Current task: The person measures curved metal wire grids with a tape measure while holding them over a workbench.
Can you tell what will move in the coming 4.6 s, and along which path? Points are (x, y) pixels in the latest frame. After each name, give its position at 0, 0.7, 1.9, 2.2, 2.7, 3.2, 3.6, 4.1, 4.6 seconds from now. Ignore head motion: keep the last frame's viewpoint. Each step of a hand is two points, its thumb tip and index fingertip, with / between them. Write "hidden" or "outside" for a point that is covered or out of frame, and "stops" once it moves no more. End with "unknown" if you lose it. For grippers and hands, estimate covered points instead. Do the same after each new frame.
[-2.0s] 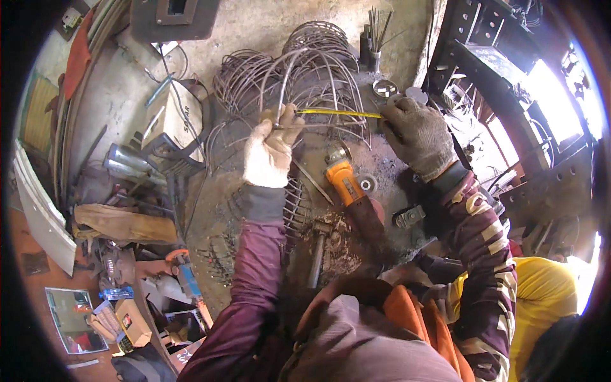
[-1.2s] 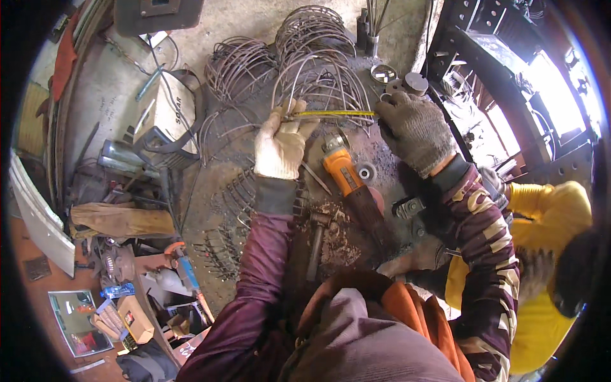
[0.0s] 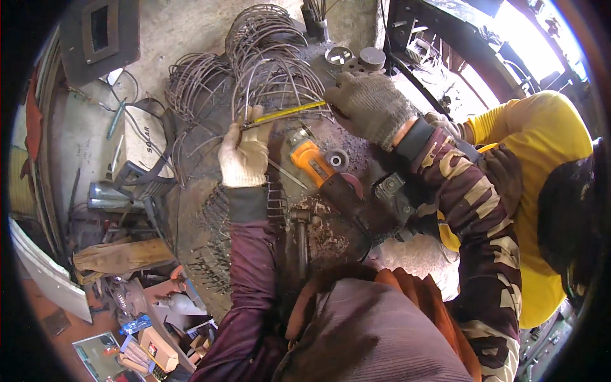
yellow tape measure: (296, 110) (304, 79) (297, 107) (299, 107) (330, 92) (314, 133) (305, 123) (330, 65) (336, 55)
curved metal wire grid: (272, 91) (265, 86) (259, 94) (260, 93) (262, 93) (262, 96) (263, 94) (259, 86) (273, 85)
left hand: (233, 126)/(244, 113) (220, 131)/(227, 118) (221, 128)/(229, 129) (225, 128)/(227, 127) (219, 136)/(223, 125) (219, 136)/(224, 127) (221, 137)/(225, 127) (223, 135)/(229, 124) (232, 135)/(237, 120)
right hand: (340, 108)/(339, 100) (349, 84)/(346, 73) (343, 102)/(339, 92) (342, 103)/(340, 95) (364, 94)/(362, 87) (358, 133)/(355, 128) (349, 126)/(348, 119) (349, 87)/(348, 88) (346, 75)/(343, 71)

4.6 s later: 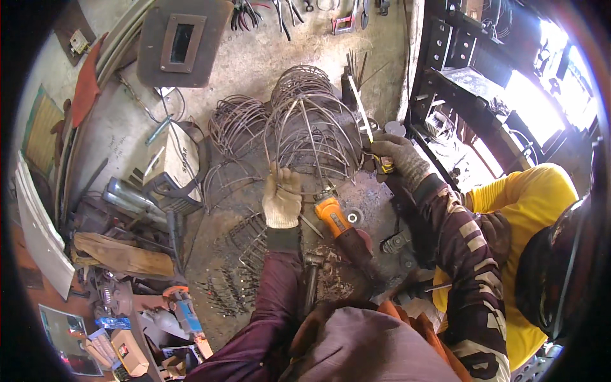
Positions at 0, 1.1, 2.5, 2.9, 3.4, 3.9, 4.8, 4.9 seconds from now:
yellow tape measure: (368, 127) (337, 141) (359, 148) (368, 143) (368, 146) (365, 154) (369, 158) (370, 160)
curved metal wire grid: (311, 143) (299, 158) (287, 157) (273, 151) (290, 145) (277, 145) (301, 160) (302, 161)
left hand: (268, 178)/(275, 166) (271, 164)/(275, 164) (240, 177)/(254, 165) (312, 177)/(316, 163) (332, 182)/(331, 165) (320, 179)/(318, 161) (275, 175)/(303, 162) (283, 177)/(305, 161)
right hand: (373, 145)/(370, 141) (354, 165)/(348, 165) (365, 160)/(364, 161) (370, 159)/(372, 159) (365, 152)/(360, 137) (332, 145)/(314, 134) (370, 165)/(371, 160) (370, 165)/(372, 160)

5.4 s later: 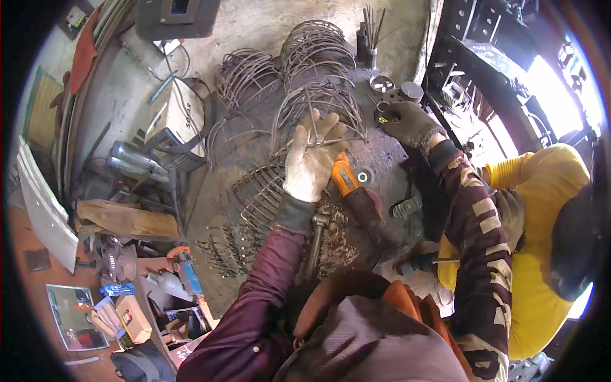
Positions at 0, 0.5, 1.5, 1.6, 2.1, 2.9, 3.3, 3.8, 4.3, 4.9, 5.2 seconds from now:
yellow tape measure: (385, 118) (385, 119) (386, 120) (386, 120) (385, 122) (374, 124) (381, 107) (373, 145) (379, 151) (361, 113) (382, 117)
curved metal wire grid: (313, 117) (318, 107) (320, 118) (320, 118) (320, 118) (290, 83) (336, 87) (317, 90) (309, 88) (306, 120) (320, 124)
left hand: (295, 128)/(318, 113) (263, 117)/(320, 95) (305, 161)/(338, 163) (308, 170)/(338, 172) (301, 125)/(314, 97) (300, 103)/(260, 108) (349, 132)/(319, 114) (327, 124)/(305, 109) (317, 117)/(293, 101) (334, 153)/(311, 149) (296, 134)/(288, 124)
right hand: (386, 124)/(389, 120) (386, 127)/(385, 117) (384, 125)/(386, 116) (386, 125)/(388, 117) (386, 128)/(386, 118) (365, 134)/(365, 129) (370, 112)/(371, 110) (375, 149)/(373, 141) (382, 156)/(378, 147) (347, 119)/(344, 100) (366, 125)/(368, 115)

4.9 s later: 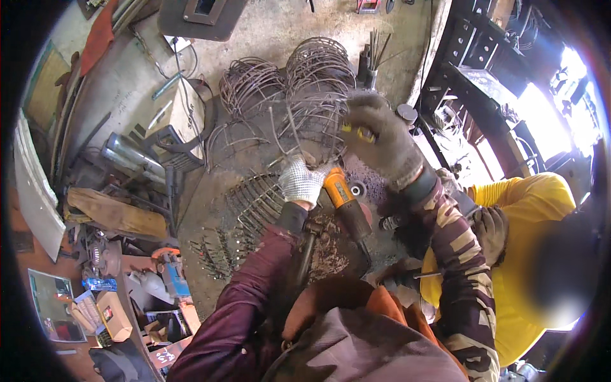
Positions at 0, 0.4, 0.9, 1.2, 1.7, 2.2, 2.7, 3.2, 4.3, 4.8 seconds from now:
yellow tape measure: (361, 132) (379, 137) (344, 149) (345, 154) (346, 163) (321, 162) (306, 119) (301, 116) (302, 124) (304, 117)
curved metal wire grid: (307, 134) (325, 139) (344, 154) (329, 158) (304, 164) (289, 174) (296, 154) (295, 148) (288, 153) (296, 150)
left hand: (329, 167)/(307, 162) (297, 146)/(289, 136) (304, 130)/(314, 117) (302, 148)/(308, 133) (286, 138)/(289, 132) (260, 138)/(270, 133) (241, 121)/(248, 124) stops
right hand: (348, 136)/(346, 119) (364, 143)/(367, 134) (346, 161)/(348, 143) (318, 160)/(314, 147) (400, 208)/(403, 192) (375, 203)/(376, 183) (360, 129)/(360, 114) (350, 125)/(351, 113) (340, 130)/(341, 121) (354, 121)/(356, 116)

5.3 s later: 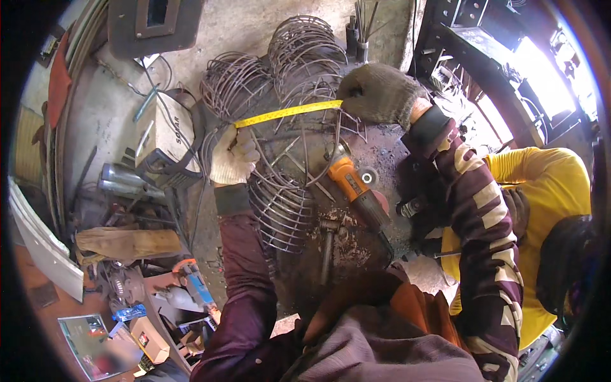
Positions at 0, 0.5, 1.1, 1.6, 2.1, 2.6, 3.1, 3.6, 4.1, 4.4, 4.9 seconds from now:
right hand: (350, 105)/(349, 98) (351, 105)/(348, 96) (353, 105)/(347, 98) (350, 105)/(352, 99) (352, 106)/(351, 101) (348, 112)/(340, 99) (338, 109)/(333, 95) (339, 107)/(334, 95) (339, 111)/(338, 99) (341, 110)/(337, 97) (344, 107)/(338, 96)

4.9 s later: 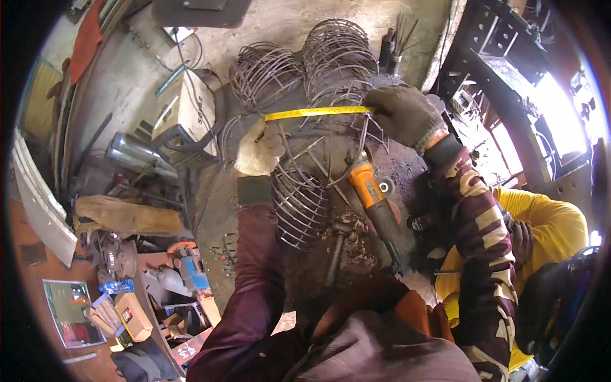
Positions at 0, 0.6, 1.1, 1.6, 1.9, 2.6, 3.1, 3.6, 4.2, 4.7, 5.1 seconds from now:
yellow tape measure: (323, 112) (320, 111) (319, 112) (319, 111) (319, 111) (317, 112) (319, 110) (380, 130) (310, 110) (240, 87) (204, 108)
curved metal wire grid: (321, 150) (315, 148) (314, 146) (315, 146) (315, 148) (315, 150) (314, 148) (326, 150) (331, 159) (327, 148) (366, 106)
left hand: (257, 120)/(265, 123) (253, 120)/(262, 123) (250, 120)/(258, 129) (250, 119)/(258, 129) (249, 120)/(258, 130) (249, 122)/(258, 128) (251, 121)/(262, 124) (323, 106)/(318, 102) (318, 119)/(326, 135) (254, 96)/(265, 110) (217, 128)/(221, 156)
right hand: (374, 115)/(370, 103) (371, 115)/(368, 103) (370, 117)/(366, 105) (367, 115)/(366, 104) (370, 114)/(366, 102) (368, 115)/(366, 102) (372, 115)/(368, 106) (371, 169)/(371, 159) (372, 166)/(376, 163) (348, 145)/(344, 134) (352, 141)/(339, 126)

